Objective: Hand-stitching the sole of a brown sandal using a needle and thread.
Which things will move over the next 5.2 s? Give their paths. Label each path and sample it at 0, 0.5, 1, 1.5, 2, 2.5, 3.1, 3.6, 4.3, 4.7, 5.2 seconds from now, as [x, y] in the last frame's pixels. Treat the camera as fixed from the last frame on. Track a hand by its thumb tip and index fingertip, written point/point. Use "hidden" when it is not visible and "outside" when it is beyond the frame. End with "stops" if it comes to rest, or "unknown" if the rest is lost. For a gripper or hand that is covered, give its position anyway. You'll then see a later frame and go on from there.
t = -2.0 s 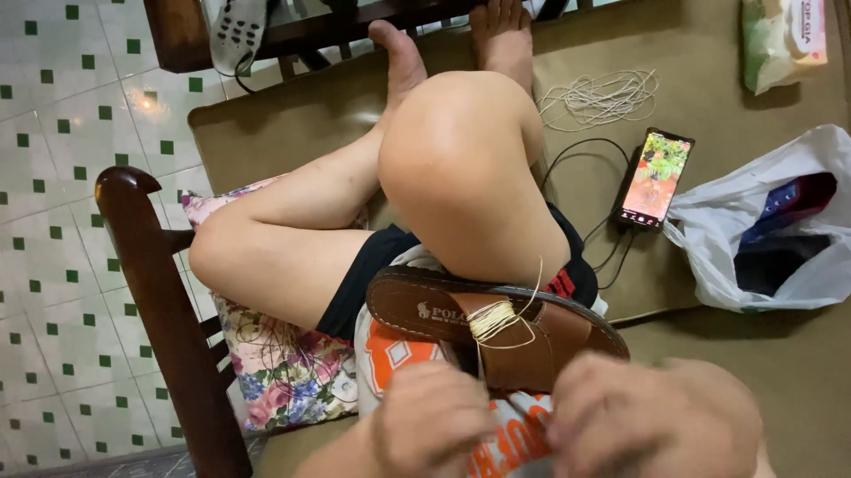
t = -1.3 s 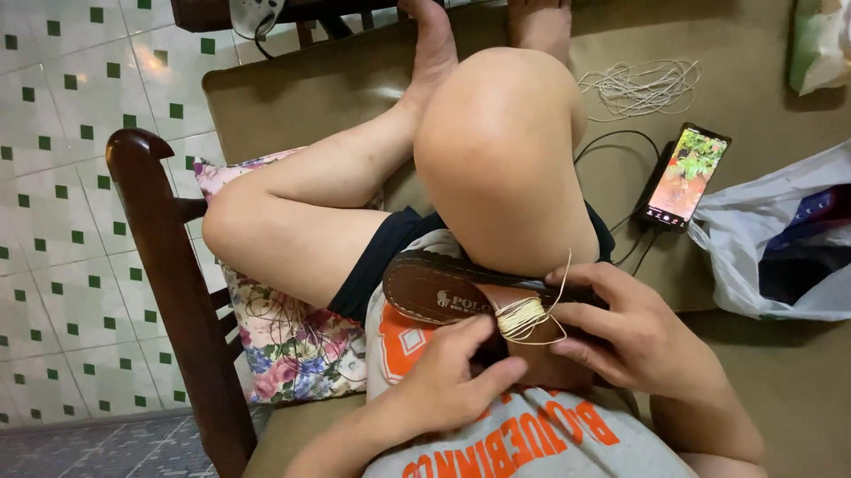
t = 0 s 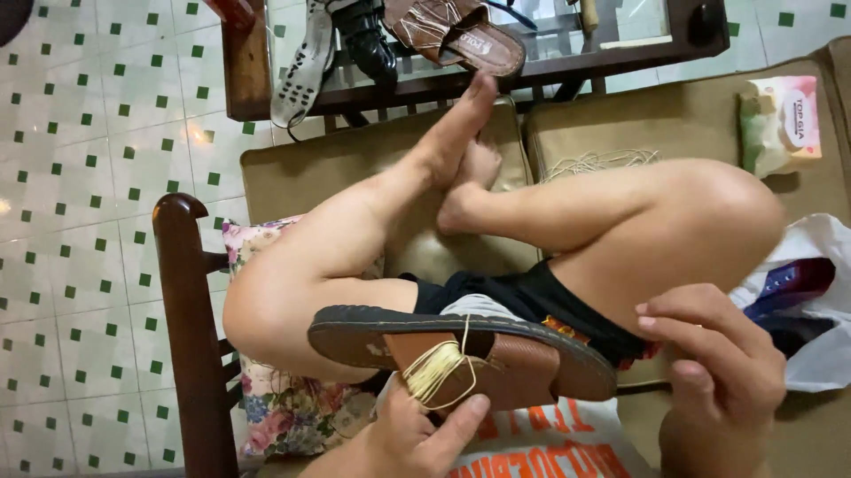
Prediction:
brown sandal with black sole: [463, 358] [461, 197] outside outside outside outside outside outside outside stops
cream stitching thread: [436, 370] [447, 208] outside outside outside outside outside outside [426, 4] [425, 3] [421, 12]
left hand: [482, 397]/[488, 375] [491, 212]/[500, 208] outside outside outside outside outside outside [447, 9]/outside [430, 18]/[440, 4] [444, 26]/[445, 28]
right hand: [686, 363]/[642, 323] [563, 217]/[556, 168] outside outside outside outside outside outside outside outside outside

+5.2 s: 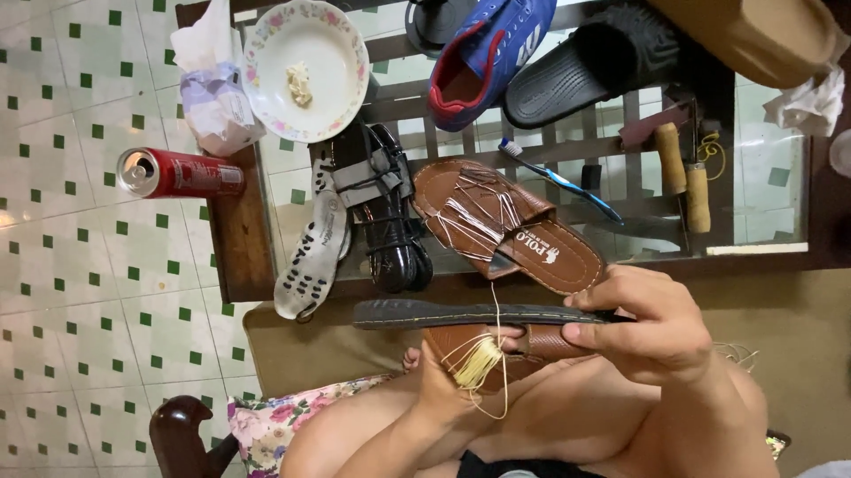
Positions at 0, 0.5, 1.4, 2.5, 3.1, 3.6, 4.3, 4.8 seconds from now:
brown sandal with black sole: [497, 335] [522, 324] [525, 309] [518, 308] [522, 303] [535, 294] outside outside
cream stitching thread: [477, 362] [488, 353] [493, 347] [480, 351] [483, 342] [485, 321] outside outside
left hand: [511, 377]/[507, 338] [458, 340]/[484, 334] [470, 380]/[470, 381] [453, 349]/[444, 334] [478, 361]/[479, 355] [477, 343]/[472, 341] outside outside
right hand: [588, 329]/[570, 332] [610, 329]/[592, 330] [614, 353]/[601, 350] [585, 383]/[573, 371] [595, 388]/[572, 366] [581, 351]/[571, 343] outside outside

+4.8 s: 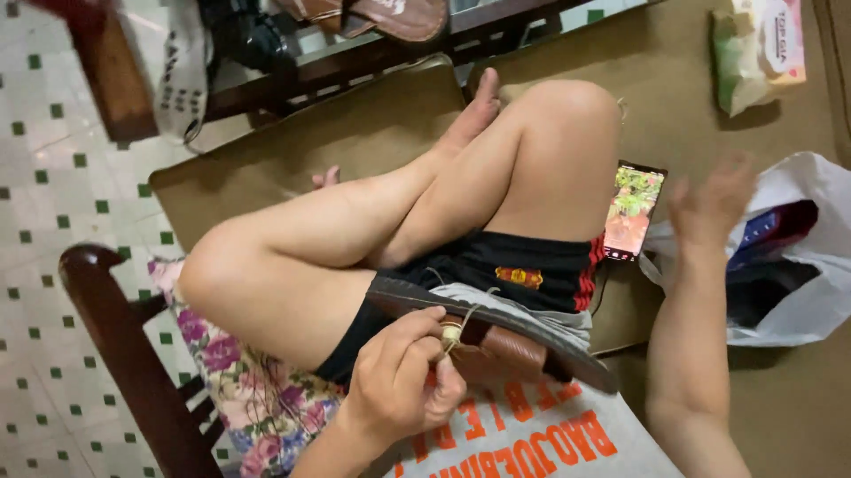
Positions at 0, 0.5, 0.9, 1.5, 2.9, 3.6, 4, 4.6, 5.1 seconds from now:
brown sandal with black sole: [495, 339] [490, 444] [453, 452] [480, 455] [499, 435] [478, 419] [460, 430] [446, 432] [454, 414]
cream stitching thread: [451, 335] [459, 444] [431, 477] [442, 466] [466, 451] [458, 444] [447, 454] [438, 453] [458, 428]
left hand: [443, 357]/[438, 352] [455, 468]/[445, 455] outside outside/[450, 433] [487, 477]/[471, 420] [443, 456]/[447, 420] outside/[429, 472] outside/[429, 477] [438, 446]/[435, 437]
right hand: [689, 169]/[704, 159] outside/[522, 423] outside/[495, 463] [673, 241]/[689, 210] [692, 261]/[692, 230] [484, 473]/[473, 449] [469, 477]/[461, 455] [446, 468]/[443, 446] [492, 432]/[486, 424]

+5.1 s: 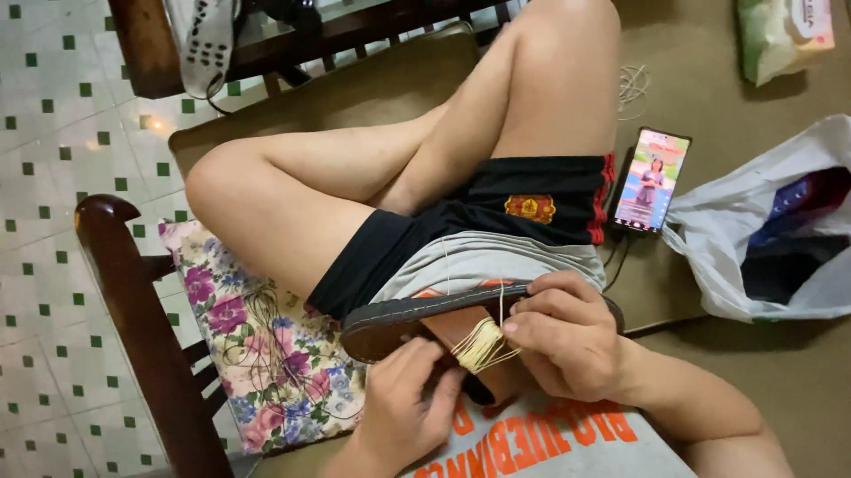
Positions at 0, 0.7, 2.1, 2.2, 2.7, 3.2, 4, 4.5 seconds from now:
brown sandal with black sole: [476, 329] [465, 289] [457, 311] [453, 312] [474, 316] [477, 321] [477, 352] [484, 371]
cream stitching thread: [480, 344] [457, 266] [449, 278] [464, 277] [480, 279] [479, 284] [492, 284] [494, 314]
left hand: [457, 367]/[453, 360] [465, 327]/[468, 336] [410, 327]/[406, 343] [465, 325]/[439, 333] [475, 314]/[466, 318] [472, 325]/[468, 330] [470, 298]/[468, 298] [484, 296]/[464, 321]
right hand: [518, 342]/[512, 334] [481, 300]/[478, 258] [511, 336]/[516, 270] [510, 338]/[515, 274] [507, 352]/[518, 283] [501, 356]/[514, 296] [513, 364]/[509, 299] [529, 399]/[511, 337]

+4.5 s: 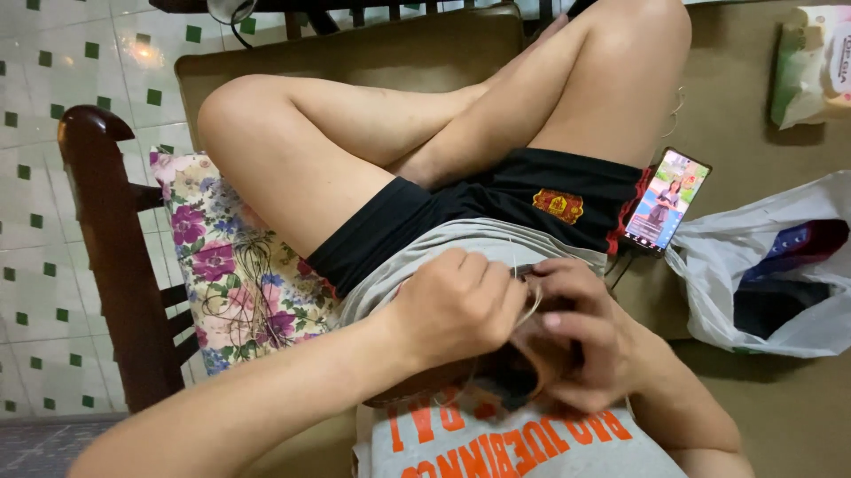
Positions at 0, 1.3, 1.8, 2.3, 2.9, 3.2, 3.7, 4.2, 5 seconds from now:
brown sandal with black sole: [512, 356] [548, 393] [550, 391] [527, 372] [503, 351] [503, 349] [528, 367] [544, 357] [543, 369]
cream stitching thread: [529, 300] [530, 431] [532, 442] [539, 406] [529, 355] [513, 336] [517, 396] [530, 373] [519, 406]
left hand: [523, 280]/[494, 303] [529, 436]/[539, 398] [536, 423]/[537, 421] [483, 465]/[463, 459] outside [185, 411]/[193, 355] [508, 381]/[497, 354] [517, 365]/[494, 387] [520, 405]/[497, 378]
right hand: [552, 390]/[551, 325] [592, 404]/[606, 390] [591, 403]/[607, 386] [596, 357]/[602, 343] [585, 304]/[589, 296] [585, 303]/[588, 294] [580, 353]/[587, 338] [582, 345]/[588, 325] [591, 363]/[594, 351]

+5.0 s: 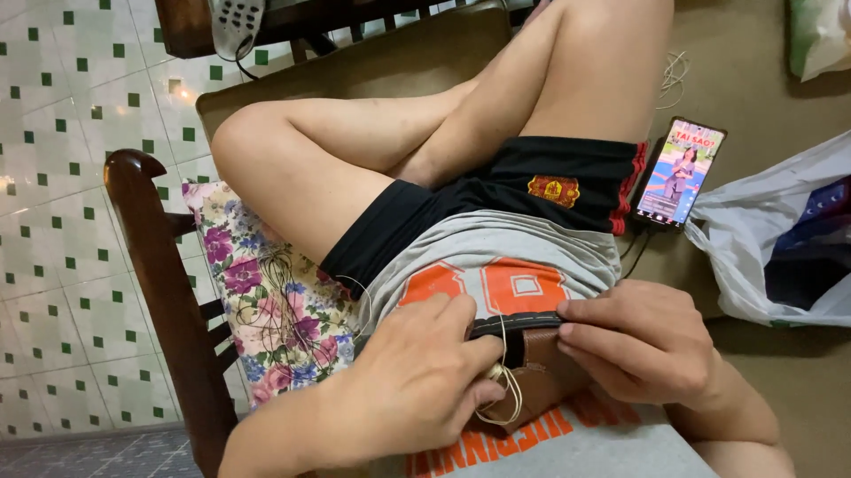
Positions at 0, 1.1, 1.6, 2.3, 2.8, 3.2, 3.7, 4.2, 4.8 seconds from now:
brown sandal with black sole: [519, 352] [493, 330] [480, 327] [470, 344] [488, 344] [482, 337] [485, 338] [496, 345] [502, 352]
cream stitching thread: [500, 389] [480, 325] [444, 301] [492, 338] [480, 368] [468, 353] [468, 349] [476, 379] [489, 388]
left hand: [501, 388]/[478, 363] [457, 290]/[437, 292] [405, 261]/[415, 252] [98, 331]/[97, 317] [471, 356]/[452, 361] [434, 322]/[427, 331] [451, 333]/[461, 318] [460, 354]/[478, 339] [517, 346]/[470, 355]
right hand: [562, 342]/[564, 330] [555, 277]/[550, 270] [534, 254]/[524, 250] [551, 290]/[544, 282] [551, 310]/[545, 301] [552, 298]/[546, 288] [548, 297]/[542, 287] [561, 331]/[552, 317] [568, 356]/[560, 337]

